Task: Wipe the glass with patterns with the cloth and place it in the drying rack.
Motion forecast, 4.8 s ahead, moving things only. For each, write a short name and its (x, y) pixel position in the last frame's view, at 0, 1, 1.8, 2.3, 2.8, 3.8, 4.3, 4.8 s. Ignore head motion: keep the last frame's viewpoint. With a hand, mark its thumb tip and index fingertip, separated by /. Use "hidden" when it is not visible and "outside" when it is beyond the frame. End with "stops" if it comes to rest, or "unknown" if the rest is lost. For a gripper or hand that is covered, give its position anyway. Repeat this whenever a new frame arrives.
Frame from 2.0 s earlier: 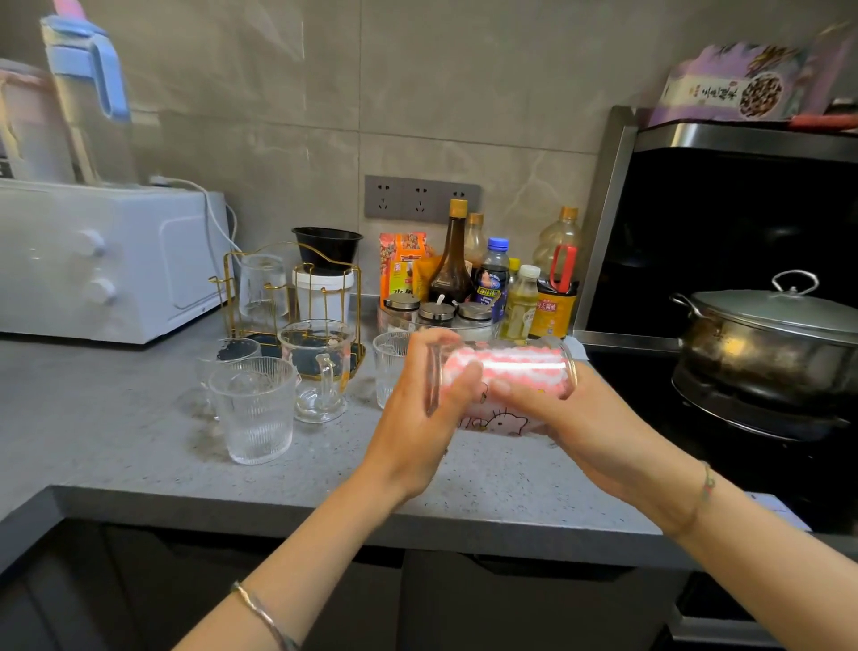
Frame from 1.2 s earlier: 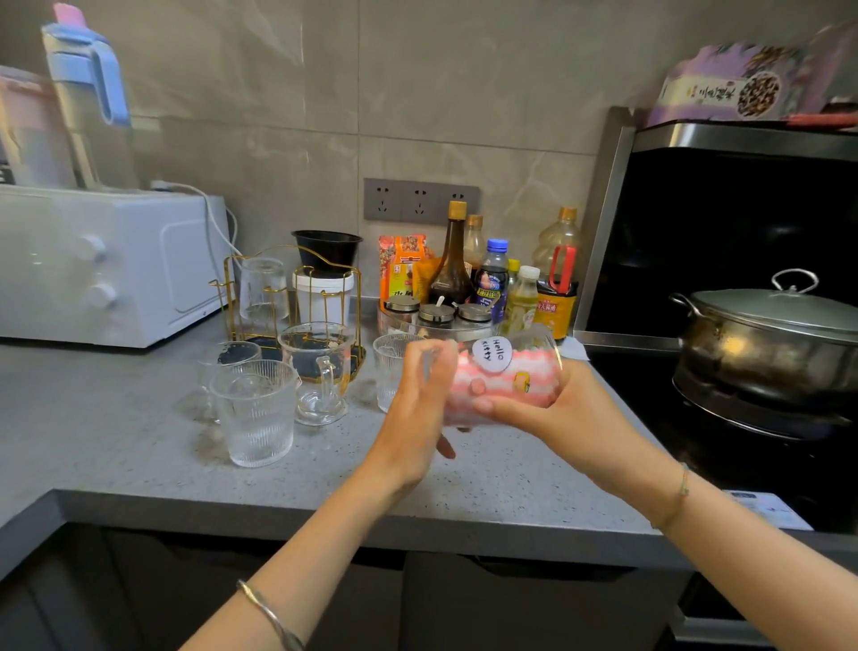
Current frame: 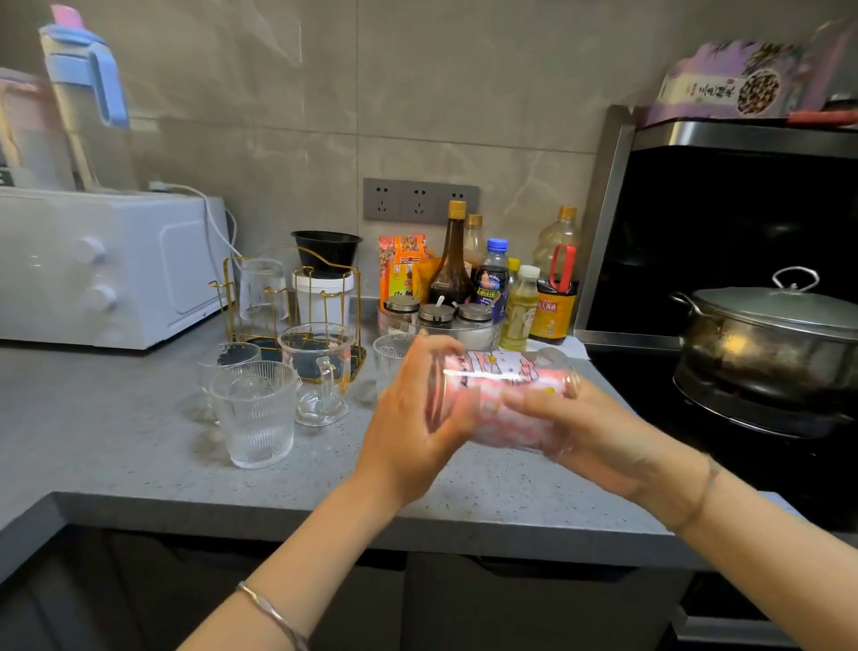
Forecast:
Hello Kitty patterned glass: (504, 400) (504, 401) (476, 418) (454, 382) (407, 352) (414, 350) (430, 362) (460, 423)
pink and white striped cloth: (504, 404) (504, 391) (529, 376) (502, 345) (507, 399) (462, 357) (511, 364) (502, 351)
left hand: (482, 388)/(468, 353) (500, 408)/(477, 348) (469, 381)/(488, 397) (446, 332)/(449, 335) (383, 313)/(425, 322) (398, 307)/(478, 338) (401, 321)/(478, 348) (466, 393)/(490, 400)
right hand: (494, 407)/(469, 384) (504, 410)/(480, 374) (532, 375)/(507, 359) (486, 359)/(473, 326) (526, 402)/(478, 373) (468, 384)/(472, 316) (496, 365)/(482, 309) (483, 337)/(449, 329)

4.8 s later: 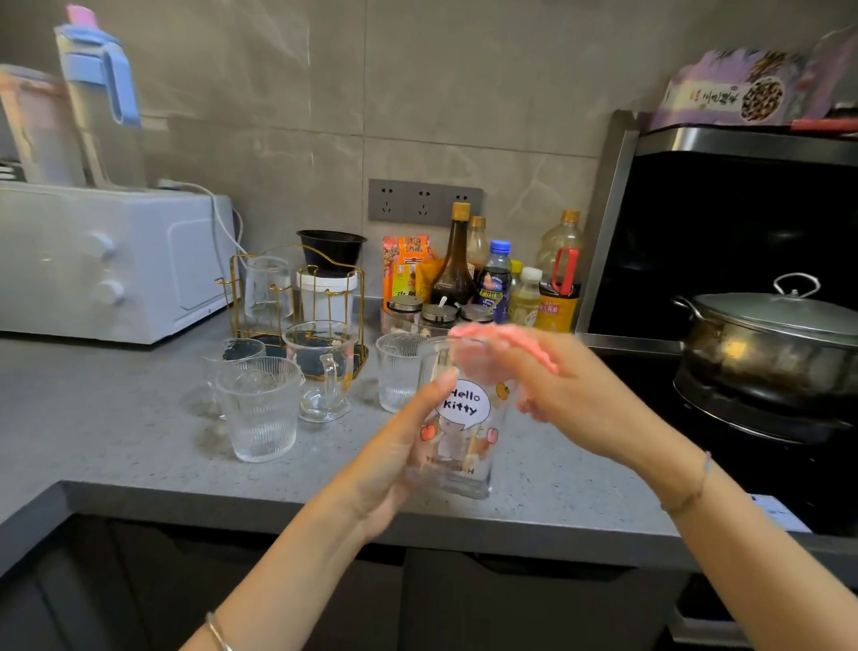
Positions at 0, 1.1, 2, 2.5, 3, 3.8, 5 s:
Hello Kitty patterned glass: (460, 419) (493, 392) (479, 369) (490, 351) (485, 368) stops
pink and white striped cloth: (503, 349) (538, 332) (532, 316) (536, 307) (548, 314) (545, 311) (519, 323)
left hand: (467, 388)/(490, 397) (524, 434)/(507, 387) (479, 377)/(533, 391) (540, 405)/(496, 315) (490, 370)/(525, 379) (471, 355)/(529, 381) (538, 416)/(485, 325)
right hand: (484, 335)/(451, 327) (508, 299)/(508, 342) (517, 286)/(507, 319) (514, 279)/(513, 311) (522, 278)/(511, 315) (513, 280)/(509, 321) (488, 293)/(490, 325)

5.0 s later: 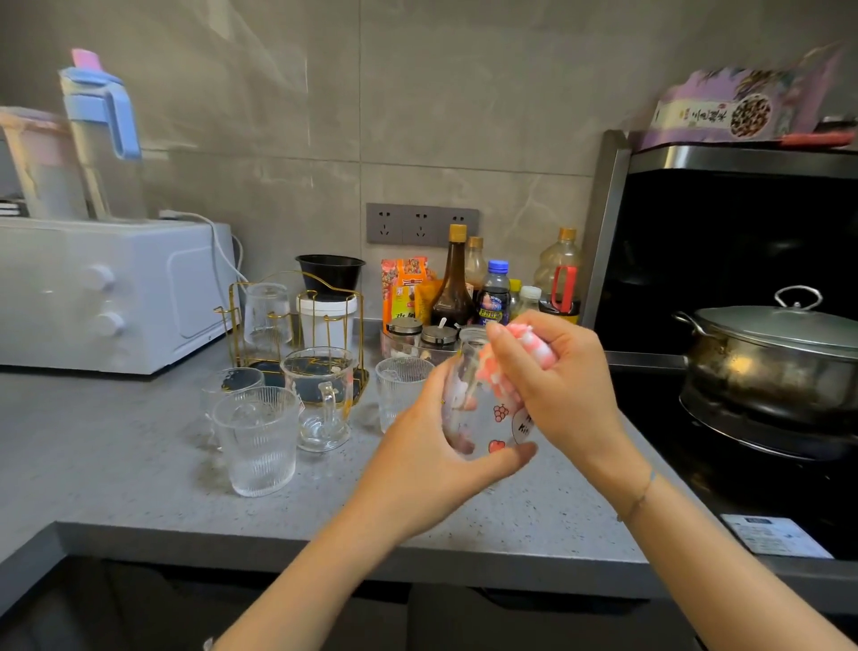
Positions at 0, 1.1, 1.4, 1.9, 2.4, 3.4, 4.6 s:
Hello Kitty patterned glass: (487, 396) (417, 428) (420, 421) (378, 348) (339, 237) (309, 298) (304, 318)
pink and white striped cloth: (516, 357) (491, 476) (489, 490) stops
left hand: (540, 449)/(483, 353) (397, 395)/(449, 422) (406, 395)/(448, 415) (338, 322)/(402, 372) (268, 273)/(257, 256) (266, 281)/(268, 271) (267, 282)/(269, 271)
right hand: (485, 322)/(488, 355) (497, 457)/(483, 464) (461, 423)/(488, 365) (364, 391)/(392, 307) (340, 236)/(367, 199) (307, 284)/(314, 270) (308, 309)/(302, 291)

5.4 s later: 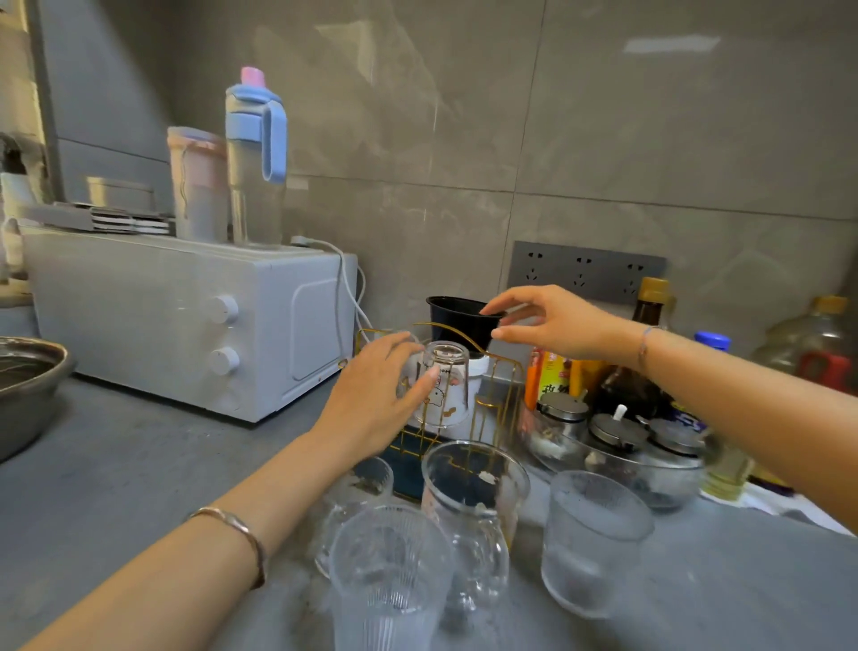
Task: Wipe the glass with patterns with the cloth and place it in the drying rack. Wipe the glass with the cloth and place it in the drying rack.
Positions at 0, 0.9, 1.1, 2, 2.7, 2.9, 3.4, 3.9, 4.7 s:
ribbed clear glass: (390, 585) (386, 561) (417, 602) outside (752, 646) (715, 597) outside (738, 568) (718, 579)
left hand: (434, 367)/(425, 339) outside/(333, 539) outside/(368, 574) outside outside/(779, 584) (773, 608)/(782, 561) outside/(817, 578) (809, 591)/outside (763, 597)/outside
right hand: (492, 332)/(479, 314) outside outside outside outside outside outside outside outside

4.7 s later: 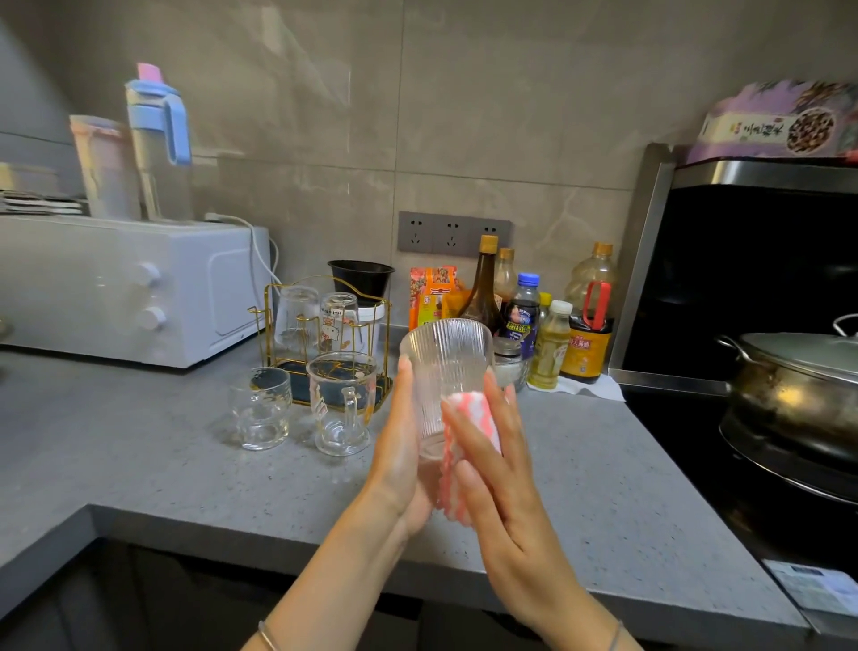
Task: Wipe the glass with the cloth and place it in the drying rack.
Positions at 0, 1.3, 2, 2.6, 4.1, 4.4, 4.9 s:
pink and white striped cloth: (465, 450) (496, 381) (475, 422) (454, 452) (483, 400) (470, 406) (470, 437)
ribbed clear glass: (449, 384) (471, 413) (460, 399) (445, 402) (459, 416) (452, 420) (455, 411)
left hand: (414, 355)/(477, 365) (446, 367)/(499, 370) (441, 359)/(505, 377) (421, 365)/(478, 382) (426, 376)/(487, 381) (429, 375)/(489, 378) (430, 372)/(499, 394)
right hand: (461, 458)/(447, 396) (497, 363)/(488, 304) (466, 421)/(456, 351) (450, 464)/(440, 391) (478, 384)/(467, 323) (469, 396)/(462, 330) (467, 421)/(455, 354)

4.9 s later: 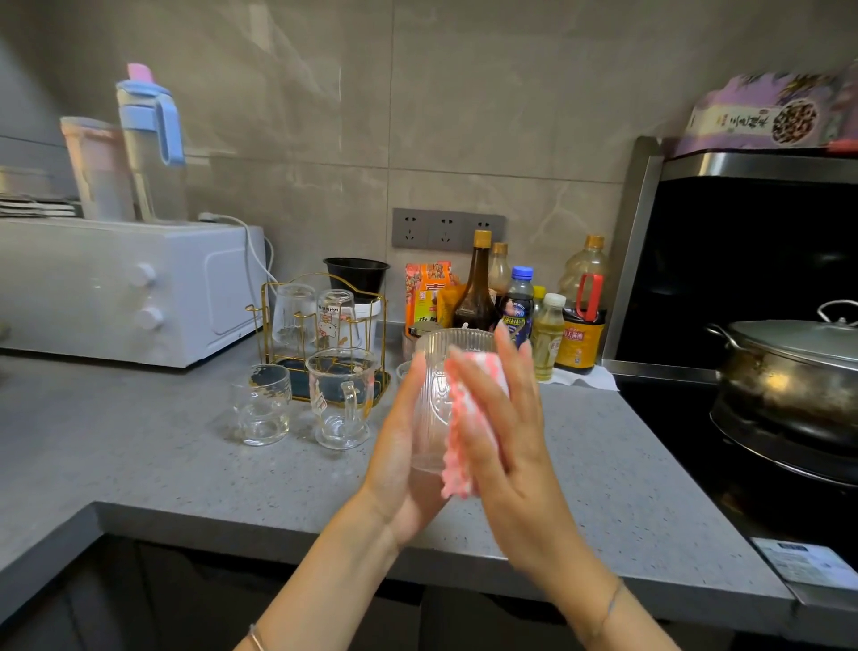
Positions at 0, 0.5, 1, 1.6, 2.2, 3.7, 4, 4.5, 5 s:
pink and white striped cloth: (468, 419) (457, 425) (474, 378) (439, 438) (433, 447) (478, 381) (453, 459) (494, 383) (465, 455)
ribbed clear glass: (453, 400) (441, 390) (459, 401) (452, 386) (439, 385) (461, 417) (447, 393) (476, 425) (462, 404)
left hand: (428, 363)/(495, 383) (424, 347)/(480, 365) (453, 358)/(490, 368) (429, 355)/(488, 381) (408, 348)/(477, 371) (425, 359)/(492, 369) (415, 348)/(496, 387) (439, 372)/(499, 383) (427, 361)/(497, 388)
right hand: (465, 407)/(451, 344) (459, 422)/(457, 352) (475, 367)/(468, 299) (434, 435)/(426, 360) (428, 458)/(428, 377) (477, 366)/(471, 303) (445, 466)/(434, 385) (494, 368)/(490, 306) (463, 455)/(457, 379)

